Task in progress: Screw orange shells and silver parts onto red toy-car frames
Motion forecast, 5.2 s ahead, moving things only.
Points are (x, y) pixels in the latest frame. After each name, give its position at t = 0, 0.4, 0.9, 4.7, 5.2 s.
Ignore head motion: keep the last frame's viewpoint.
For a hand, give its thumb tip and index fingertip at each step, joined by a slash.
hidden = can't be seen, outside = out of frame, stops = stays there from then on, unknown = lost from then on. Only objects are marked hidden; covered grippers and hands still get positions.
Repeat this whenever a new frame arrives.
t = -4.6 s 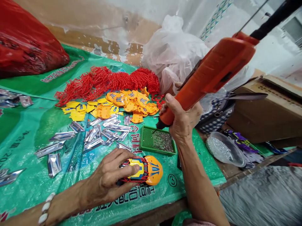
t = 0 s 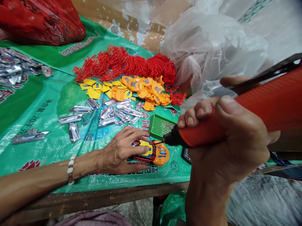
orange electric screwdriver: hidden hidden hidden (262, 87) (252, 67)
left hand: (148, 165)/(148, 152) (149, 152)/(150, 146) (148, 145)/(147, 145) (150, 162)/(149, 152) (145, 162)/(152, 153)

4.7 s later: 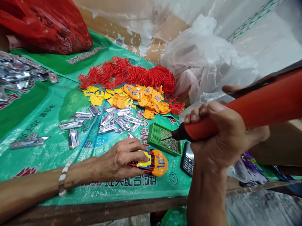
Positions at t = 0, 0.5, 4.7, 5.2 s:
orange electric screwdriver: (250, 108) (242, 87) hidden (242, 83)
red toy-car frame with orange shell: (150, 162) (151, 162) (153, 157) (153, 161)
right hand: (211, 103)/(221, 101) (188, 97)/(198, 95) unknown

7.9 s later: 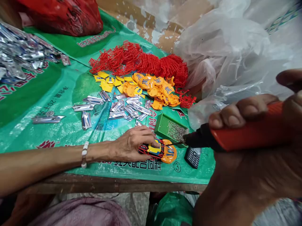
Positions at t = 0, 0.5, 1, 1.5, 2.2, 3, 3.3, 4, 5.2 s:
orange electric screwdriver: (264, 129) (263, 123) (258, 124) (252, 125) (274, 94) (244, 56) stops
red toy-car frame with orange shell: (159, 150) (160, 151) (160, 151) (159, 152) (155, 133) (147, 114) (137, 105) (156, 129) (158, 138)
black toy-car base: hidden hidden hidden hidden hidden (155, 134) (167, 139) (155, 141) (153, 151)
left hand: (154, 155)/(157, 148) (154, 157)/(159, 149) (154, 157)/(159, 150) (155, 157)/(158, 152) (150, 144)/(152, 121) (146, 121)/(147, 110) (134, 99)/(135, 102) (151, 139)/(159, 121) (151, 152)/(155, 124)
right hand: (289, 99)/(285, 114) (232, 108)/(226, 125) unknown

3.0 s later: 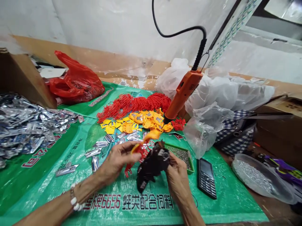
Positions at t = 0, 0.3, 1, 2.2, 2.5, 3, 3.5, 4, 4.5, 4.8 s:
red toy-car frame with orange shell: (141, 148) (133, 142) (152, 159) (156, 168) (151, 179) (136, 180) (139, 182) (145, 187) stops
black toy-car base: (152, 164) (165, 167) (154, 172) (155, 183) (155, 206) (139, 172) (145, 173) (148, 180) (145, 177) (147, 177)
left hand: (140, 154)/(141, 144) (129, 140)/(132, 140) (147, 169)/(153, 152) (154, 184)/(152, 155) (149, 175)/(147, 144) (134, 187)/(127, 174) (134, 191)/(137, 159) (143, 201)/(142, 173) (144, 199)/(143, 171) (144, 196)/(144, 172)
right hand: (158, 157)/(158, 157) (164, 162)/(166, 162) (158, 160)/(156, 157) (156, 171)/(153, 164) (151, 177)/(147, 169) (134, 192)/(141, 158) (148, 192)/(148, 177) (148, 198)/(148, 178) (146, 194)/(146, 175) (157, 197)/(158, 168)

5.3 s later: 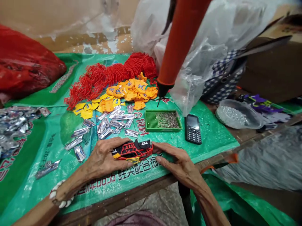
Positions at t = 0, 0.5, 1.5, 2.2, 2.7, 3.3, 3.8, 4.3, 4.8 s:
red toy-car frame with orange shell: (132, 153) (133, 150) (137, 161) (137, 161) (132, 163) (133, 159) (133, 161) stops
black toy-car base: (136, 145) (136, 140) (142, 155) (140, 154) (131, 155) (131, 151) (135, 150) stops
silver plastic part: (132, 133) (132, 133) (132, 133) (132, 132) (131, 158) (134, 157) (133, 158) (133, 159) (130, 161)
left hand: (132, 161)/(131, 143) (130, 156)/(131, 141) (137, 171)/(134, 151) (136, 171)/(133, 153) (138, 167)/(135, 151) (137, 167)/(136, 152) (141, 168)/(136, 153) (141, 169)/(136, 153) (139, 170)/(136, 155)
right hand: (155, 157)/(150, 144) (155, 158)/(146, 144) (150, 137)/(148, 138) (134, 135)/(135, 135) (138, 162)/(130, 157) (134, 153)/(137, 147) (135, 160)/(143, 151) (136, 165)/(143, 157) (133, 163)/(139, 157)

